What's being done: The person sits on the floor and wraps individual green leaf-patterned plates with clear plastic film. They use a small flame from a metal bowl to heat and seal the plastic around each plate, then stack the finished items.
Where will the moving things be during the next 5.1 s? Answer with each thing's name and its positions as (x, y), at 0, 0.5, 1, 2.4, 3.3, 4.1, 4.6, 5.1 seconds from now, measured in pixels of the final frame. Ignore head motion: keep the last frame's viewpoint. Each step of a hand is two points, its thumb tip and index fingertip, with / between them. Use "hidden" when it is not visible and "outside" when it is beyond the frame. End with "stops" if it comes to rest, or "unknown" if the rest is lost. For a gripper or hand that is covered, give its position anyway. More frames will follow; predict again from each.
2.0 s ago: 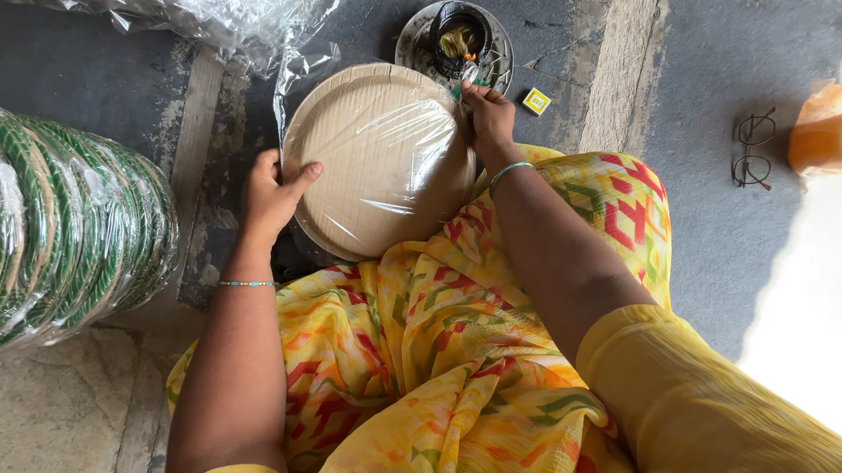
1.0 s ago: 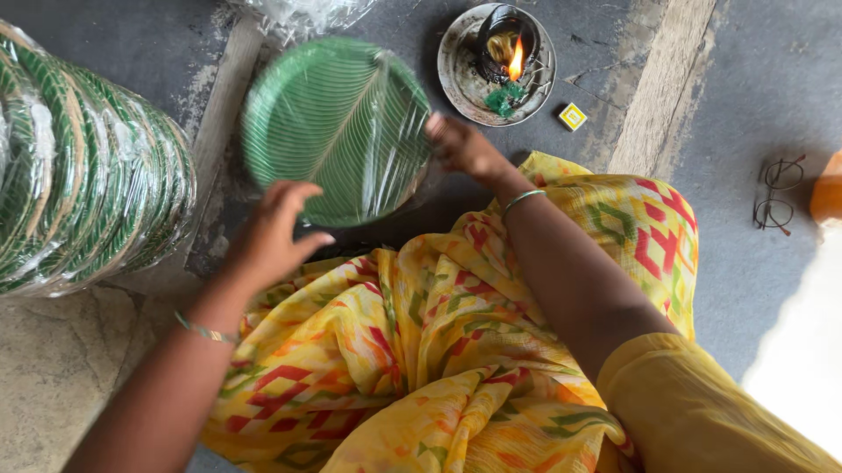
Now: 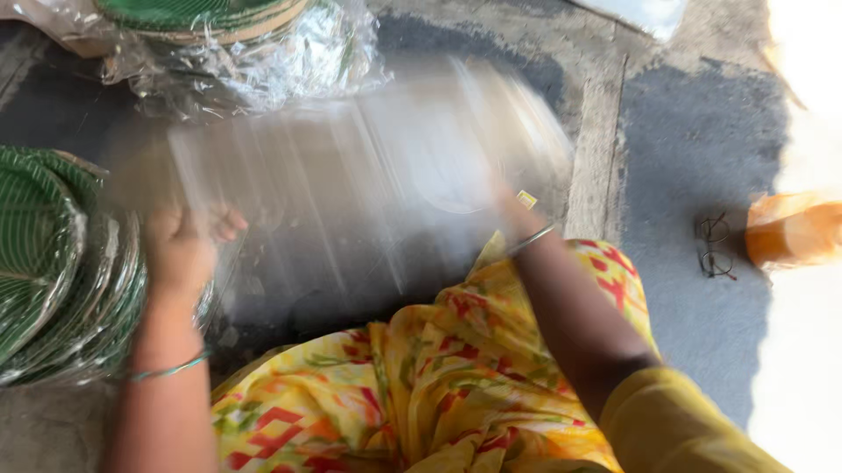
plastic-wrapped green leaf plate pack: (355, 184) (355, 215) (392, 224) (411, 252) (364, 231) outside outside outside
plastic-wrapped green leaf plate pack: (191, 7) (191, 7) (191, 7) (191, 7) (191, 7) (191, 7) (191, 7) outside
left hand: (186, 200)/(194, 197) (251, 184)/(249, 187) (315, 167)/(309, 171) (329, 219)/(331, 224) (316, 242)/(258, 192) outside (192, 75)/outside outside
right hand: (448, 150)/(441, 145) (424, 179)/(427, 178) (469, 170)/(484, 170) (458, 182)/(459, 185) (446, 215)/(434, 191) (89, 262)/(44, 268) (386, 231)/(374, 220) (422, 176)/(428, 143)

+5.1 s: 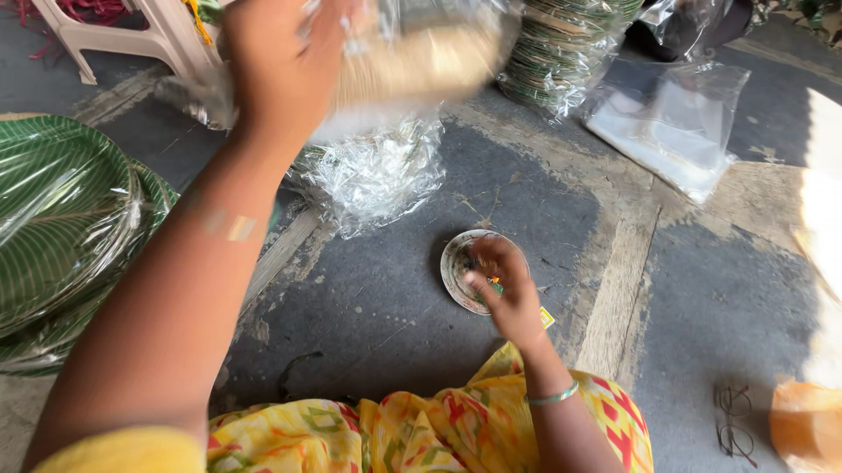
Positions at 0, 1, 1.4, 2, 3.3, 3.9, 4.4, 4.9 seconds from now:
plastic-wrapped green leaf plate pack: (388, 59) (376, 280) (364, 289) (420, 434) (417, 307) (392, 341) (420, 319) (410, 303)
left hand: (337, 4)/(338, 12) (289, 371)/(270, 368) (322, 361)/(317, 358) (215, 402)/(198, 394) (393, 228)/(393, 228) (349, 271)/(346, 269) (322, 275)/(335, 293) (356, 313)/(340, 293)
right hand: (467, 274)/(478, 245) (447, 322)/(467, 310) (415, 359)/(414, 358) (587, 298)/(570, 287) (492, 272)/(504, 271) (373, 279)/(383, 267) (482, 256)/(480, 263) (498, 265)/(495, 271)

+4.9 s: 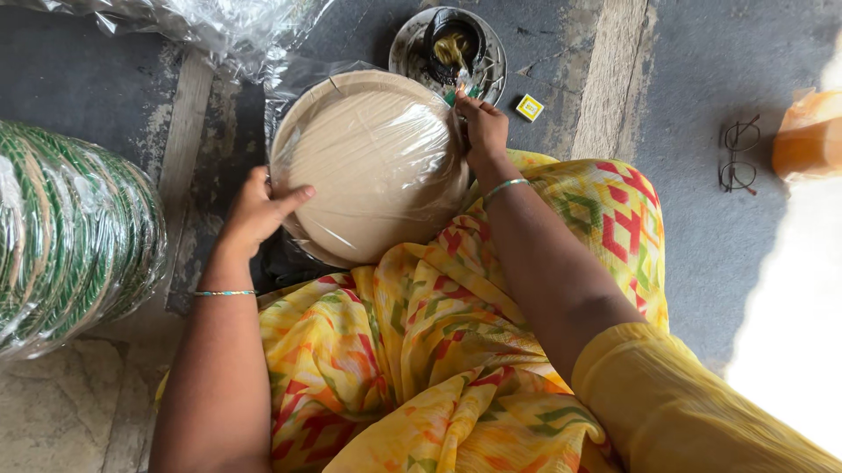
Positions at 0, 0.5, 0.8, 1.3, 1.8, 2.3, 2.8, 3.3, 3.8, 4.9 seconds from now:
plastic-wrapped green leaf plate pack: (368, 167) (343, 189) (300, 154) (321, 166) (345, 247) (363, 180) (391, 174) (347, 189) (376, 196) (42, 162)
left hand: (310, 194)/(286, 176) (274, 197)/(248, 157) (319, 241)/(300, 214) (298, 269)/(284, 274) (74, 186)/(82, 183) (235, 135)/(233, 145) (308, 116)/(300, 125) (248, 113)/(248, 110) (291, 104)/(290, 103) (49, 240)/(43, 233)
right hand: (461, 92)/(460, 101) (407, 156)/(413, 146) (424, 101)/(409, 105) (419, 199)/(429, 202) (438, 66)/(420, 57) (425, 102)/(437, 107) (467, 100)/(481, 98) (400, 163)/(392, 146) (401, 127)/(408, 130) (343, 165)/(342, 136)

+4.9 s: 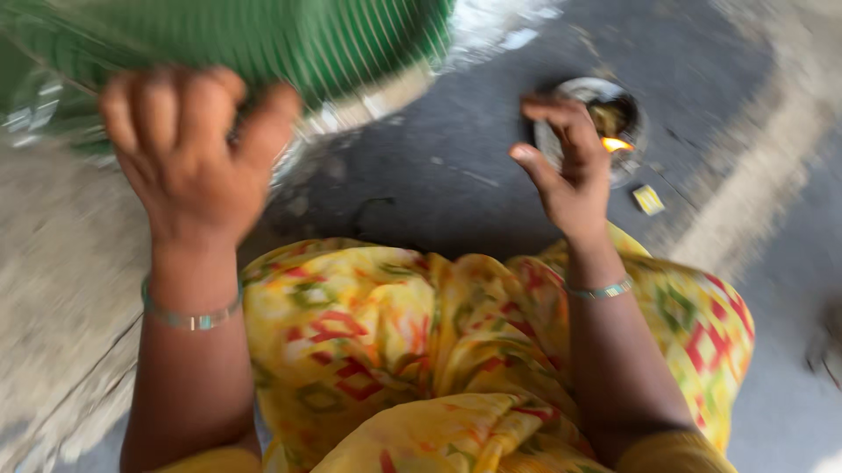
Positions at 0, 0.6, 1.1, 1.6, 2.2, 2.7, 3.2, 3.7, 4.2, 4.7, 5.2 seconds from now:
plastic-wrapped green leaf plate pack: (250, 46) (65, 44) (65, 44) (65, 44) (65, 44) (65, 44) (65, 44) (65, 44) (65, 44) hidden hidden
plastic-wrapped green leaf plate pack: hidden hidden hidden hidden (364, 123) (252, 297) (335, 256) (416, 130) (419, 130) (426, 130) (488, 259)
plastic-wrapped green leaf plate pack: hidden hidden hidden hidden (426, 211) (443, 172) outside hidden hidden hidden hidden
left hand: (261, 108)/(267, 100) (253, 25)/outside unknown
right hand: (506, 160)/(519, 135) (505, 176)/(503, 166) (486, 191)/(483, 180) (485, 203)/(482, 191) (514, 132)/(513, 131) (531, 176)/(564, 142) (527, 215)/(494, 142) (562, 144)/(563, 148) (495, 184)/(532, 156) (498, 179)/(492, 181) (667, 157)/(652, 143)

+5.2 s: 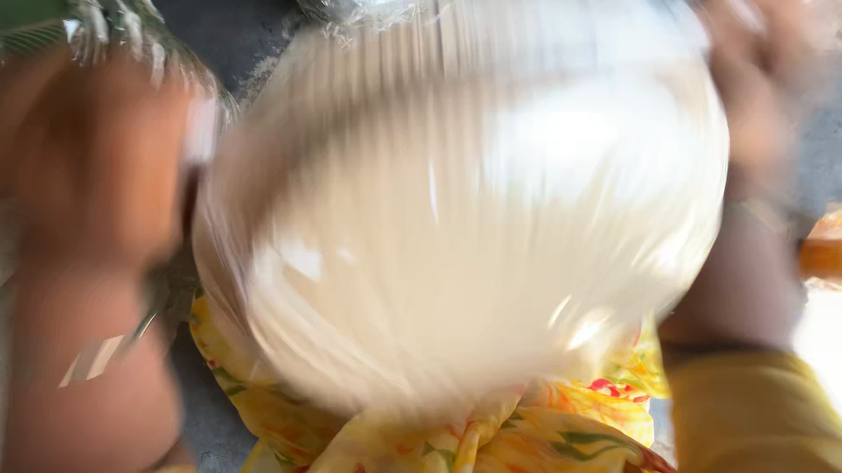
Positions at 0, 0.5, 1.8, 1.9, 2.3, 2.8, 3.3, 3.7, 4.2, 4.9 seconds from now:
plastic-wrapped green leaf plate pack: (460, 204) (401, 151) (429, 156) (424, 168) (413, 174) (445, 154) (412, 133) (413, 144) (383, 117) (406, 199)
left hand: (227, 131)/(231, 124) (299, 60)/(297, 40) (371, 80)/(371, 69) (370, 87)/(368, 82) (300, 56)/(327, 85) (391, 157)/(373, 140) (353, 119)/(332, 108) (361, 138)/(339, 79) (328, 175)/(310, 126) (257, 173)/(272, 140)
right hand: (609, 86)/(594, 76) (504, 99)/(501, 108) (455, 124)/(454, 118) (428, 111)/(435, 98) (384, 112)/(375, 93) (538, 115)/(535, 123) (520, 117)/(521, 116) (495, 129)/(497, 125) (459, 166)/(471, 156) (607, 158)/(588, 145)

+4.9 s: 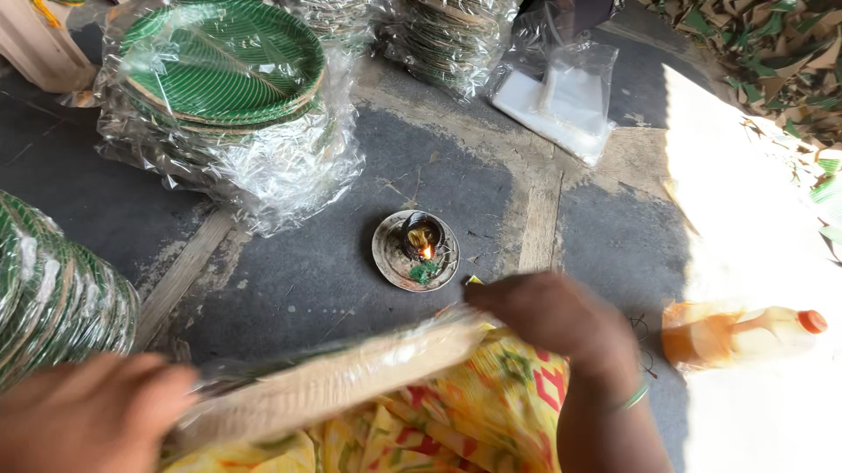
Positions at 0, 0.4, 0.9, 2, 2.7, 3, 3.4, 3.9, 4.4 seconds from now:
plastic-wrapped green leaf plate pack: (329, 381) (293, 215) (335, 309) (346, 324) (374, 286) (333, 296) (240, 299) outside outside
left hand: (170, 394)/(187, 354) (186, 249)/(194, 252) (262, 260)/(259, 259) (365, 259)/(359, 261) (313, 287)/(291, 282) (265, 276)/(247, 252) outside outside outside
right hand: (495, 304)/(478, 295) (407, 266)/(401, 278) (411, 259)/(407, 256) (381, 274)/(378, 265) (442, 238)/(442, 240) (418, 280)/(417, 271) (328, 324)/(333, 291) outside outside/(11, 155)

